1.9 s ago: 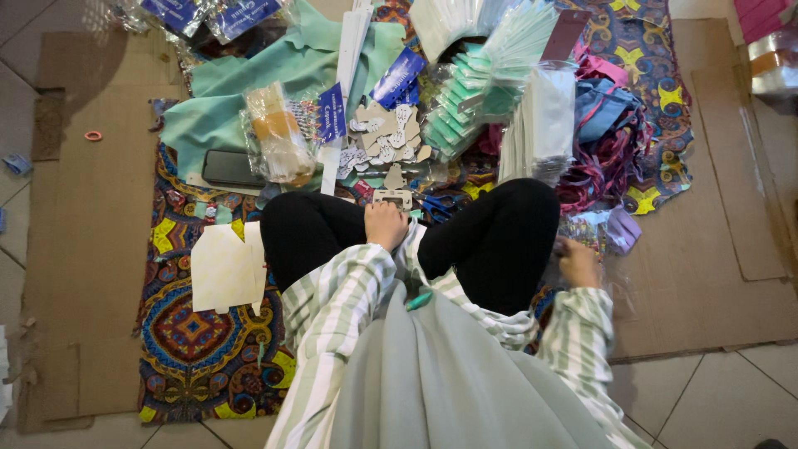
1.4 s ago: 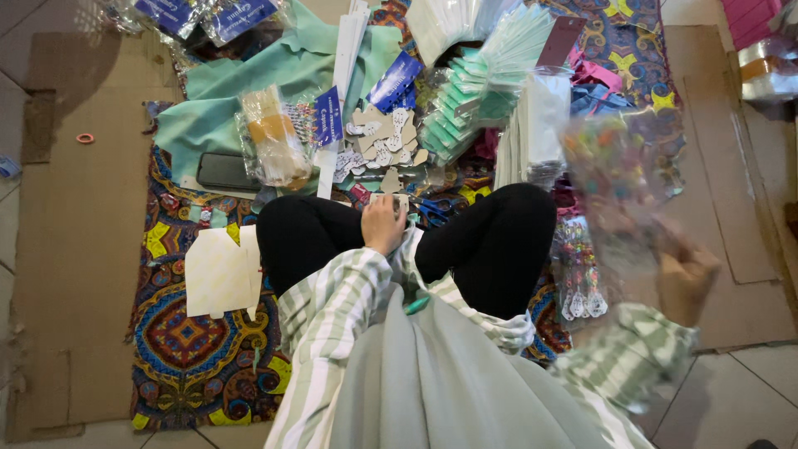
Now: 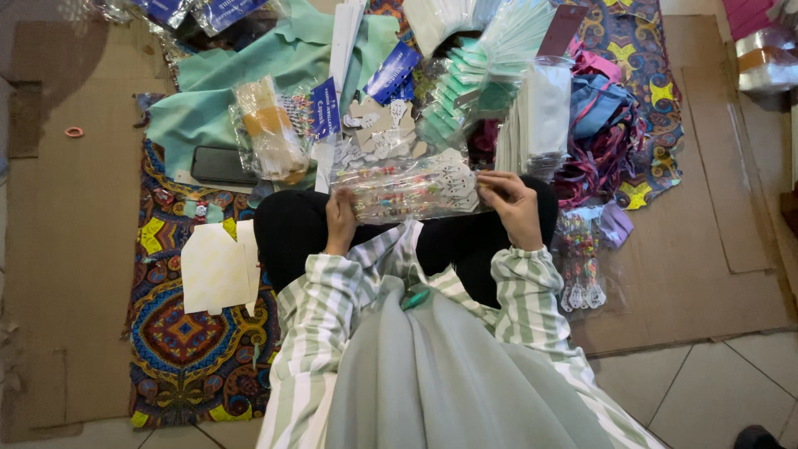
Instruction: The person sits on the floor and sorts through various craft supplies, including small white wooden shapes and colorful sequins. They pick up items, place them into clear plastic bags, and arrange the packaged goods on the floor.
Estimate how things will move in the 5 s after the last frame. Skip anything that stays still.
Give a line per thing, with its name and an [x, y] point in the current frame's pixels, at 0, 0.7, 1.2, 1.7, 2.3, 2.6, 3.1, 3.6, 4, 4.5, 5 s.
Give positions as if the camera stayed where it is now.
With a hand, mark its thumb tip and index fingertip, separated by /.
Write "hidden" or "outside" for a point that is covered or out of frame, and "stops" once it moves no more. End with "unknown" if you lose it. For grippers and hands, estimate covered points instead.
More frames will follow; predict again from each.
clear plastic outer bag: [407, 191] [409, 197] [409, 196] [429, 204] [425, 180] [387, 187] [317, 132] [329, 182] [336, 185] [375, 171] [384, 148]
bundle of packaged bead bracelets: [409, 193] [409, 199] [409, 198] [429, 197] [428, 174] [391, 185] [319, 132] [335, 186] [342, 188] [381, 172] [388, 147]
left hand: [340, 189]/[355, 201] [333, 192]/[353, 202] [333, 191]/[352, 202] [367, 185]/[361, 169] [410, 204]/[407, 200] [360, 185]/[359, 181] [306, 157]/[303, 157] [315, 186]/[319, 168] [324, 176]/[322, 177] [359, 162]/[357, 161] [364, 147]/[361, 151]
right hand: [477, 190]/[480, 177] [487, 179]/[477, 159] [474, 180]/[466, 168] [439, 199]/[444, 191] [410, 203]/[412, 194] [425, 186]/[427, 176] [415, 194]/[421, 190] [417, 205]/[418, 192] [400, 213]/[400, 211] [394, 209]/[409, 210] [447, 171]/[458, 129]

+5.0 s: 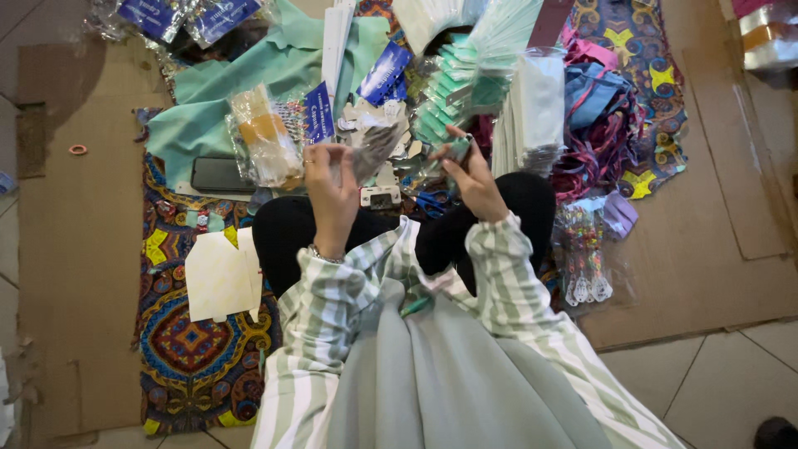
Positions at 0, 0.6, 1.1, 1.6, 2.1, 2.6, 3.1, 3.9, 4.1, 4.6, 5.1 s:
clear plastic outer bag: [372, 150] [429, 150] [428, 154] [423, 156] [424, 164] [422, 174] [408, 181] [407, 172] [403, 175] [407, 177] [398, 195]
bundle of packaged bead bracelets: [375, 148] [431, 145] [430, 149] [424, 151] [425, 160] [425, 169] [411, 175] [409, 166] [407, 167] [411, 172] [400, 190]
small teal stapler: [454, 150] [424, 181] [424, 191] [423, 199] [421, 202] [418, 207] [422, 201] [421, 201] [418, 197] [417, 209] [479, 161]
left hand: [350, 150]/[349, 154] [400, 162]/[410, 165] [403, 174]/[414, 179] [387, 177]/[406, 180] [388, 184]/[403, 188] [390, 192]/[403, 196] [384, 189]/[395, 194] [384, 197]/[397, 199] [380, 197]/[394, 200] [402, 199]/[406, 199] [391, 210]/[380, 203]
right hand: [438, 169]/[446, 126] [416, 188]/[421, 166] [422, 197]/[421, 177] [421, 203]/[415, 184] [416, 208]/[414, 190] [409, 212]/[414, 193] [423, 203]/[418, 184] [403, 199]/[403, 192] [401, 199]/[403, 194] [402, 204]/[410, 199] [462, 169]/[470, 160]

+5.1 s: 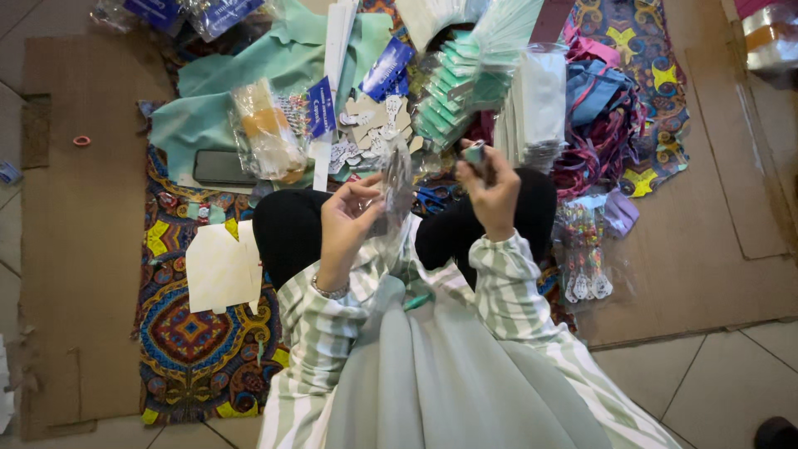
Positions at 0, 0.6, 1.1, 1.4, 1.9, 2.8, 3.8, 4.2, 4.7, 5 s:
clear plastic outer bag: [394, 187] [387, 202] [387, 198] [354, 171] [342, 179] [349, 209] [325, 198] [323, 211] [323, 198] [226, 176]
bundle of packaged bead bracelets: [397, 182] [390, 194] [386, 199] [354, 172] [340, 179] [341, 215] [337, 207] [326, 216] [336, 209] [424, 188]
small teal stapler: [475, 155] [427, 175] [442, 167] [463, 136] hidden hidden hidden hidden hidden hidden
left hand: [387, 203]/[377, 195] [373, 205]/[359, 184] [426, 220]/[403, 177] [376, 200]/[352, 168] [330, 202]/[325, 184] [327, 200]/[328, 185] [361, 176]/[352, 168] [270, 179]/[255, 167] [258, 172]/[265, 162] [142, 196]/[140, 186]
right hand: [458, 163]/[466, 154] [412, 184]/[418, 170] [411, 172]/[425, 164] [445, 136]/[450, 139] [400, 187]/[407, 178] [390, 191]/[389, 175] [354, 235]/[350, 194] [364, 243]/[352, 209] [375, 247]/[365, 202] [445, 233]/[438, 185]

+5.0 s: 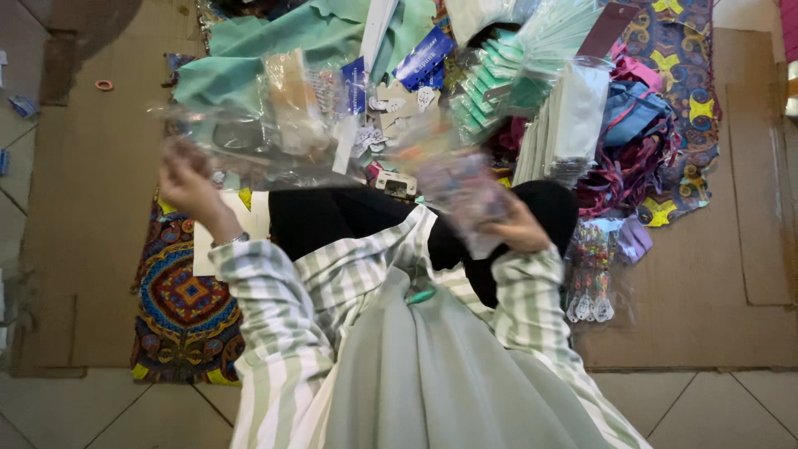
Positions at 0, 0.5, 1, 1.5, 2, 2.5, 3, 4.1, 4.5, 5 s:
clear plastic outer bag: [256, 143] [312, 112] [275, 126] [289, 121] stops
bundle of packaged bead bracelets: [459, 187] [481, 134] [426, 152] [423, 140] [436, 151] stops
beige metal hole punch: [395, 183] [395, 183] [395, 183] [395, 183] [395, 183] [417, 186] [491, 131] [528, 168] [508, 199] [484, 202]
bead bracelet packet with white tag: hidden hidden hidden hidden hidden hidden hidden [417, 172] [414, 210] [418, 216]
left hand: [172, 153]/[171, 142] [267, 152]/[253, 143] [251, 172]/[227, 159] [394, 162]/[392, 150] [403, 189]/[402, 178] [389, 185]/[404, 181] [425, 166]/[421, 152] [421, 157]/[423, 152] [422, 182]/[424, 178] [422, 190]/[424, 197]
right hand: [473, 236]/[473, 187] [494, 187]/[514, 139] [456, 175]/[455, 151] [449, 163]/[452, 155] [429, 192]/[429, 186] [424, 184]/[426, 171] [471, 155]/[477, 153] [489, 181]/[491, 172] [466, 200]/[466, 201] [461, 218]/[459, 223]

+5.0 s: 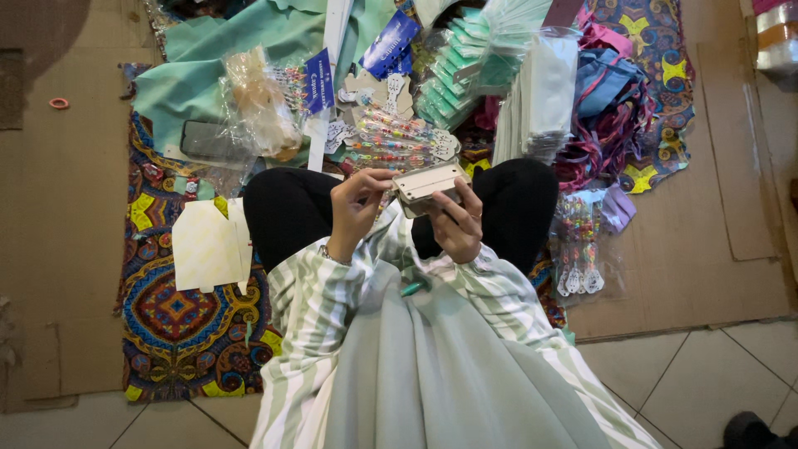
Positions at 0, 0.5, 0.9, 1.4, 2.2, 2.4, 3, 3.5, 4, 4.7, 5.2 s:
beige metal hole punch: [430, 187] [426, 190] [425, 187] [422, 181] [419, 173] [427, 159] [430, 153] [426, 155] [428, 148] [447, 151] [432, 182]
bead bracelet packet with white tag: [388, 207] hidden hidden hidden [389, 185] [392, 187] [229, 230] [245, 250] stops
bead bracelet packet with white tag: hidden hidden hidden hidden hidden hidden hidden hidden hidden [399, 169] [393, 198]
left hand: [389, 180]/[391, 188] [389, 184]/[394, 194] [388, 183]/[394, 194] [388, 182]/[393, 193] [393, 171]/[400, 162] [396, 165]/[401, 154] [232, 201]/[227, 181] [241, 197]/[220, 180] [393, 168]/[392, 137] [405, 165]/[401, 143] [399, 170]/[399, 166]
right hand: [434, 204]/[432, 210] [425, 210]/[424, 212] [424, 208]/[426, 214] [431, 199]/[435, 194] [441, 170]/[435, 156] [448, 164]/[445, 158] [436, 151]/[443, 144] [428, 150]/[437, 144] [435, 152]/[438, 137] [449, 164]/[463, 150] [436, 183]/[438, 193]

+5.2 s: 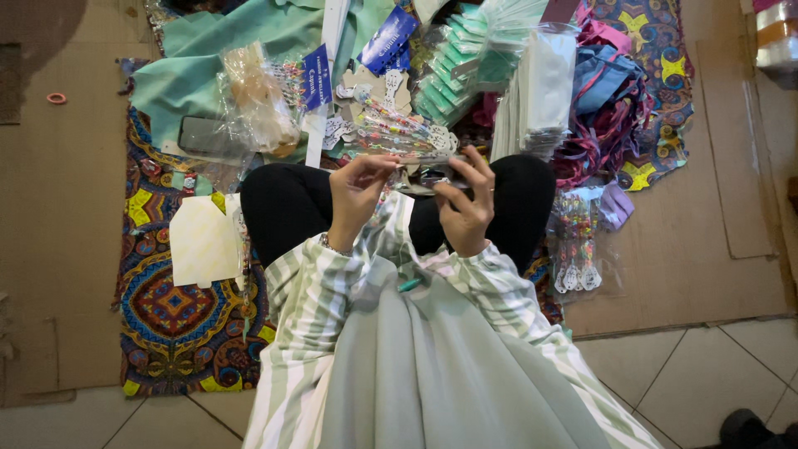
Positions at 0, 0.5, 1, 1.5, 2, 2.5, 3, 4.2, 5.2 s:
beige metal hole punch: [426, 173] [435, 180] [440, 183] [443, 185] [442, 185] [438, 180] [419, 166] [432, 148] [417, 161]
bead bracelet packet with white tag: [390, 193] [390, 201] hidden hidden hidden hidden [380, 196] [281, 199] [234, 262]
left hand: [396, 165]/[397, 162] [395, 170]/[401, 178] [400, 173]/[407, 184] [400, 175]/[409, 188] [397, 176]/[407, 187] [396, 175]/[405, 185] [388, 165]/[393, 158] [264, 159]/[259, 149] [403, 169]/[404, 157]
right hand: [434, 179]/[435, 188] [432, 199]/[438, 208] [431, 205]/[437, 212] [434, 206]/[437, 213] [432, 205]/[435, 210] [433, 191]/[434, 188] [430, 159]/[431, 141] [435, 142]/[447, 138] [424, 154]/[420, 138]

